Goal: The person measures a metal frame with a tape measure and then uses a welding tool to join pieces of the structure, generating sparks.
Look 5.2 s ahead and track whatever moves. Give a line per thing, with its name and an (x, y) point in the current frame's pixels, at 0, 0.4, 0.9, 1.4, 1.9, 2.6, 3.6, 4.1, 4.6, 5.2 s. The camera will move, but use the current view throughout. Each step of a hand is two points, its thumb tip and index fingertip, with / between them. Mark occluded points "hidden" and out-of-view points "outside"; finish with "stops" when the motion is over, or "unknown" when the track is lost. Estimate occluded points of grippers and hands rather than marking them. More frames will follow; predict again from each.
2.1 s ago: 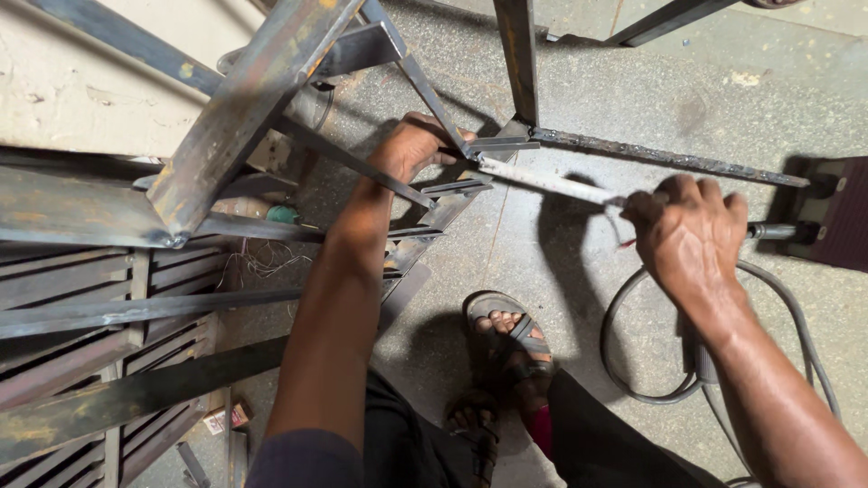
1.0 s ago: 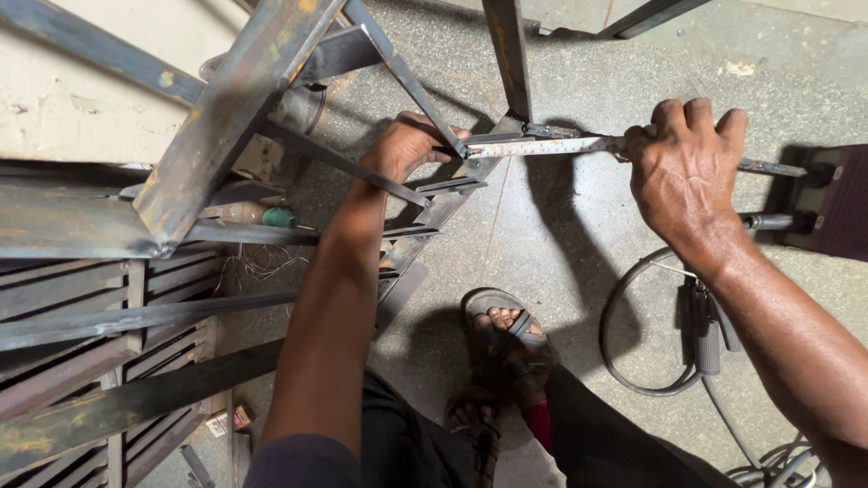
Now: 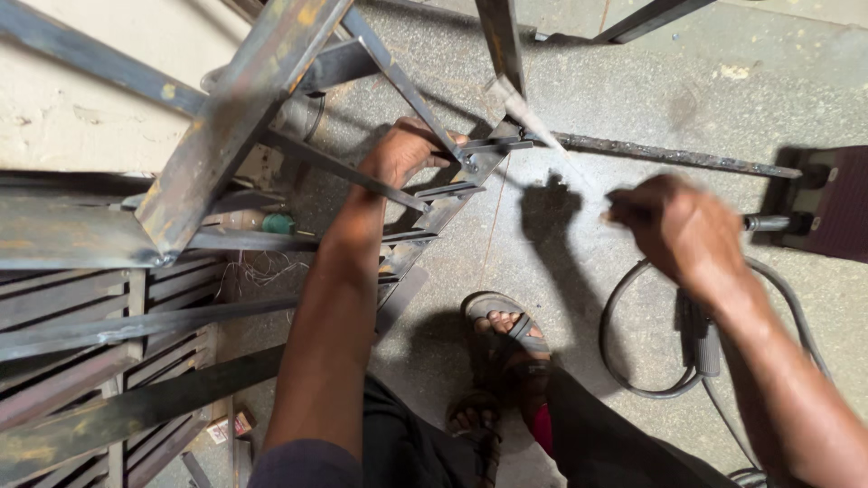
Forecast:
blue tape measure: (618, 211) (529, 314) (525, 311) (529, 312) (532, 313) (543, 302) (544, 264) (763, 478) (617, 352) (548, 293)
left hand: (459, 137)/(460, 143) (460, 136)/(463, 140) (439, 145)/(453, 136) (436, 134)/(445, 135) (439, 157)/(445, 135) (439, 148)/(446, 134) (443, 148)/(448, 139) (440, 152)/(446, 136) (441, 154)/(450, 133) (445, 163)/(451, 149)
right hand: (626, 205)/(618, 208) (523, 297)/(523, 295) (518, 289)/(516, 280) (523, 287)/(517, 280) (527, 288)/(521, 281) (540, 282)/(538, 281) (538, 253)/(535, 243) outside outside (537, 282)/(541, 268)

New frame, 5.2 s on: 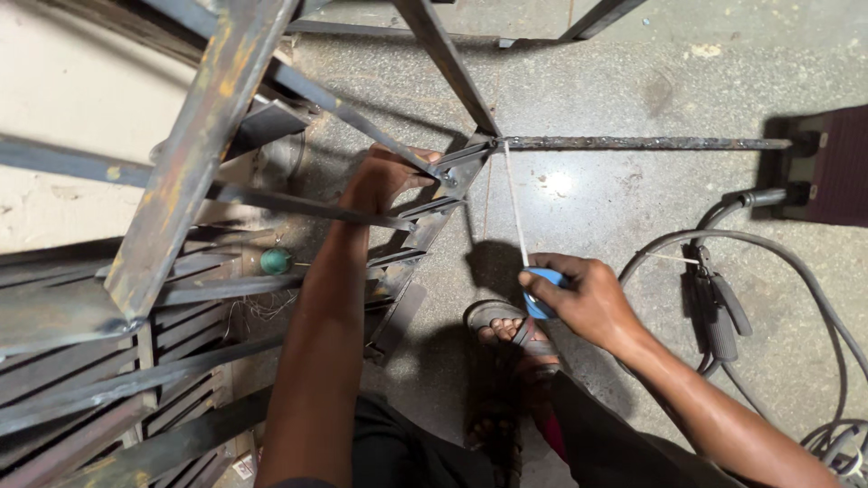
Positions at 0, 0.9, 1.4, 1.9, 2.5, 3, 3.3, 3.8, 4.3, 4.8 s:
left hand: (428, 178)/(432, 165) (426, 184)/(429, 164) (425, 172)/(427, 170) (424, 165)/(426, 168) stops

